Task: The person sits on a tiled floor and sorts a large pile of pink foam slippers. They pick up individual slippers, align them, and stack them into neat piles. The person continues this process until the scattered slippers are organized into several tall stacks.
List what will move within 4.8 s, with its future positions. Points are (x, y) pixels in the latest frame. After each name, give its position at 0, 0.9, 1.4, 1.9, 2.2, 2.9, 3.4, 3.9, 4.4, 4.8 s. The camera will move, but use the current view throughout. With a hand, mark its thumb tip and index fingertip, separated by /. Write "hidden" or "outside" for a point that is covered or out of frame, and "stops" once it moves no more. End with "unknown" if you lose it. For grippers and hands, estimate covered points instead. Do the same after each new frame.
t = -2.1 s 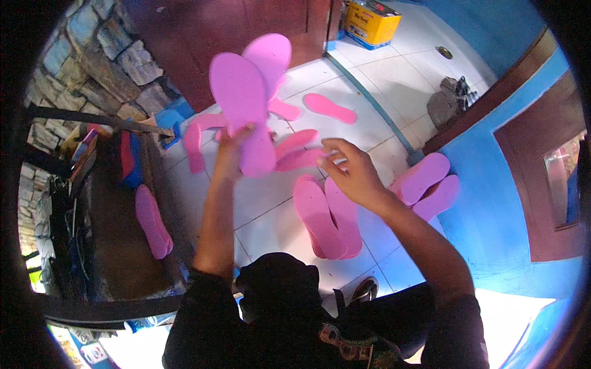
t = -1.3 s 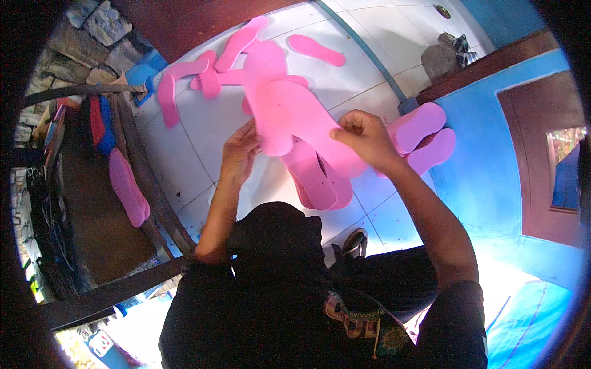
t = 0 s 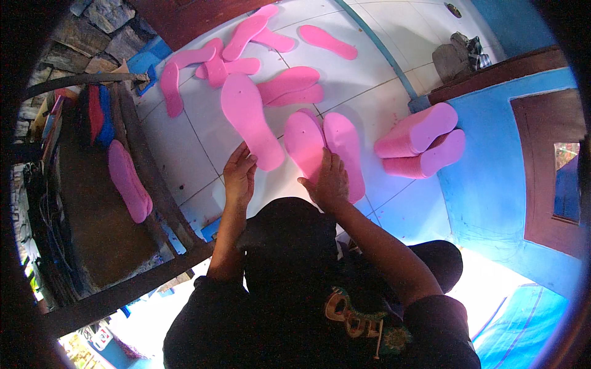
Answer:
pink foam slipper sole: (250, 121) (309, 141) (318, 160) (318, 160) (318, 160) (318, 160) hidden hidden hidden hidden
pink foam slipper sole: (288, 82) (288, 82) (285, 81) (312, 95) (225, 131) (283, 130) (318, 157) (313, 151) (316, 158) (316, 158)
pink foam slipper sole: (298, 96) (298, 96) (295, 94) (340, 129) (365, 131) (342, 144) (356, 148) (349, 155) stops
pink foam slipper sole: (215, 65) (215, 65) (215, 65) (215, 65) (215, 65) (215, 65) (215, 65) (215, 65) (215, 65) (210, 53)
left hand: (253, 158)/(248, 142) (278, 135)/(274, 122) (275, 112)/(263, 83) (288, 142)/(278, 98) (244, 150)/(245, 134) (285, 151)/(290, 142) (298, 126)/(281, 114) (284, 126)/(291, 115) (236, 80)/(211, 70) (253, 71)/(232, 45)
right hand: (302, 180)/(326, 147) (306, 178)/(336, 140) (372, 185)/(398, 147) (363, 132)/(367, 110) (382, 165)/(384, 155) (340, 179)/(354, 153) (351, 163)/(373, 143) (312, 191)/(335, 158) (359, 183)/(371, 148) (366, 182)/(372, 153)

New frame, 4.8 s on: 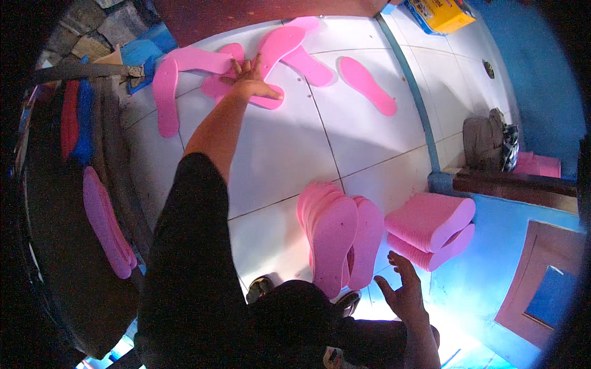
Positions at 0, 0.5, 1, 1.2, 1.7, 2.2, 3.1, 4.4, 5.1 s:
pink foam slipper sole: (276, 48) (274, 121) (263, 152) (276, 83) (237, 121) (361, 286) (385, 267) stops
pink foam slipper sole: (309, 66) (309, 66) (309, 66) (286, 62) (273, 143) (386, 216) (396, 276) (430, 262) (430, 262)
pink foam slipper sole: (229, 61) (224, 138) (211, 205) (211, 205) (211, 205) (211, 205) (211, 205) (211, 205) (201, 185)
pink foam slipper sole: (259, 94) (255, 167) (249, 236) (249, 236) (249, 236) (249, 236) (249, 236) (249, 236) (234, 215)
left hand: (276, 98)/(258, 56) (274, 166)/(261, 142) (268, 176)/(245, 159) (278, 116)/(254, 99) (267, 166)/(241, 149) (343, 265)/(333, 209) (361, 280)/(360, 267) (329, 233)/(329, 216) (224, 192)/(185, 209)
right hand: (378, 280)/(393, 253) (367, 280)/(378, 253) (373, 297)/(386, 272) (376, 303)/(391, 279) (385, 307)/(400, 283) (385, 290)/(413, 240) (395, 257)/(376, 242) (381, 227)/(361, 216) (358, 260)/(357, 254)

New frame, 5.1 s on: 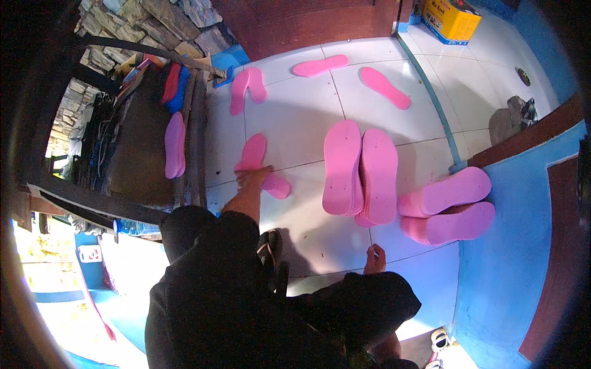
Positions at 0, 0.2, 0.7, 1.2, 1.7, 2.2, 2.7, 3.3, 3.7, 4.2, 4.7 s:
pink foam slipper sole: (252, 157) (246, 152) (370, 141) (379, 173) (341, 168) stops
pink foam slipper sole: (271, 183) (268, 182) (330, 116) (327, 154) (384, 164) (376, 168) (380, 182) stops
pink foam slipper sole: (238, 92) (238, 92) (238, 92) (238, 92) (238, 92) (238, 92) (238, 92) (238, 91) (243, 96) (317, 63) (388, 69)
pink foam slipper sole: (257, 85) (257, 85) (257, 85) (257, 85) (257, 85) (257, 85) (257, 85) (257, 85) (257, 85) (306, 48) (380, 68)
pink foam slipper sole: (320, 65) (320, 65) (320, 65) (320, 65) (320, 65) (320, 65) (320, 65) (320, 65) (320, 65) (320, 65) (380, 76)
left hand: (269, 167)/(236, 175) (262, 157)/(249, 162) (347, 128)/(353, 133) (329, 154)/(322, 156) (373, 184)/(369, 174) (366, 192)/(364, 186) (324, 39)/(316, 41) (243, 110)/(232, 107) (256, 106)/(239, 111) (312, 84)/(298, 73) (371, 93)/(376, 69)
right hand: (369, 247)/(372, 244) (373, 253)/(372, 247) (360, 188)/(388, 149) (386, 187)/(393, 179) (377, 185)/(398, 168) (381, 189)/(394, 172) (406, 227)/(412, 202) (378, 280)/(387, 258) (398, 266)/(416, 257) (390, 271)/(409, 263) (384, 286)/(404, 277)

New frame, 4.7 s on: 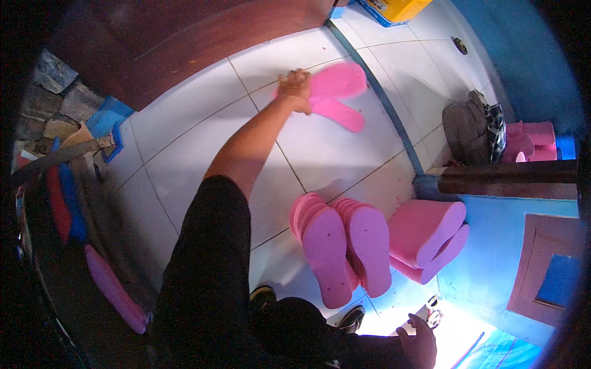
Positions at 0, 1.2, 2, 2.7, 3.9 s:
pink foam slipper sole: (332, 81) (473, 274) (368, 289) (391, 268) (257, 324)
pink foam slipper sole: (325, 85) (460, 276) (383, 309) (387, 296) (281, 306)
pink foam slipper sole: (319, 89) (476, 242) (383, 313) (395, 300) (344, 276)
pink foam slipper sole: (338, 113) (293, 255) (343, 270) (368, 274) (384, 246)
left hand: (307, 112)/(308, 75) (344, 338)/(354, 259) (364, 340)/(346, 289) (379, 309)/(368, 280) (282, 323)/(280, 288)
right hand: (400, 330)/(410, 314) (417, 306)/(410, 339) (405, 285)/(446, 255) (382, 296)/(425, 261) (346, 268)/(353, 241)

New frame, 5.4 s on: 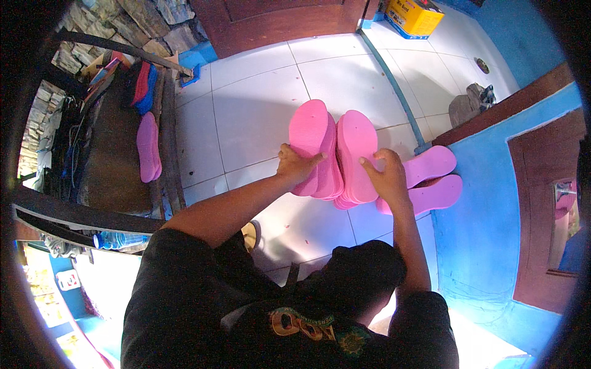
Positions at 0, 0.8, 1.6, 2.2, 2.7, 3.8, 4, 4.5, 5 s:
pink foam slipper sole: (308, 138) (324, 145) hidden hidden hidden hidden hidden hidden hidden
stack of pink foam soles: (316, 157) (316, 157) (316, 157) (316, 157) (325, 154) (306, 136) (283, 137) (277, 179) (269, 161)
left hand: (324, 156)/(290, 150) (315, 151)/(294, 149) (358, 151)/(316, 129) (377, 171)/(334, 139) (320, 148)/(302, 148) (311, 153)/(293, 123) (271, 152)/(255, 128) (263, 185)/(257, 183) (263, 186)/(247, 172)
right hand: (363, 162)/(377, 156) (320, 175)/(338, 143) (411, 167)/(412, 159) (398, 182)/(401, 174) (310, 215)/(322, 198) (308, 156)/(309, 159) (289, 152)/(301, 156) (296, 183)/(313, 168) (295, 177)/(308, 155)

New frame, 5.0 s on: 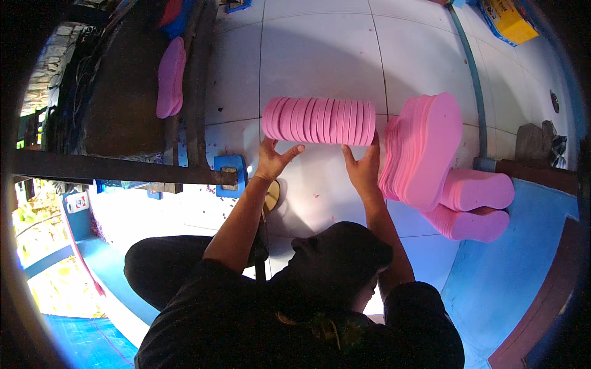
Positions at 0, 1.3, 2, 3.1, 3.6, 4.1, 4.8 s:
stack of pink foam soles: (319, 121) (323, 138) (323, 139) (324, 137) (326, 138) (319, 132) (316, 98)
left hand: (302, 147)/(287, 124) (327, 167)/(281, 137) (325, 160)/(281, 139) (310, 152)/(286, 135) (301, 147)/(289, 137) (293, 138)/(284, 131) (319, 119)/(311, 98)
right hand: (343, 146)/(365, 125) (346, 159)/(359, 151) (336, 159)/(359, 150) (325, 154)/(368, 133) (326, 153)/(367, 133) (321, 141)/(355, 131) (370, 205)/(369, 205)

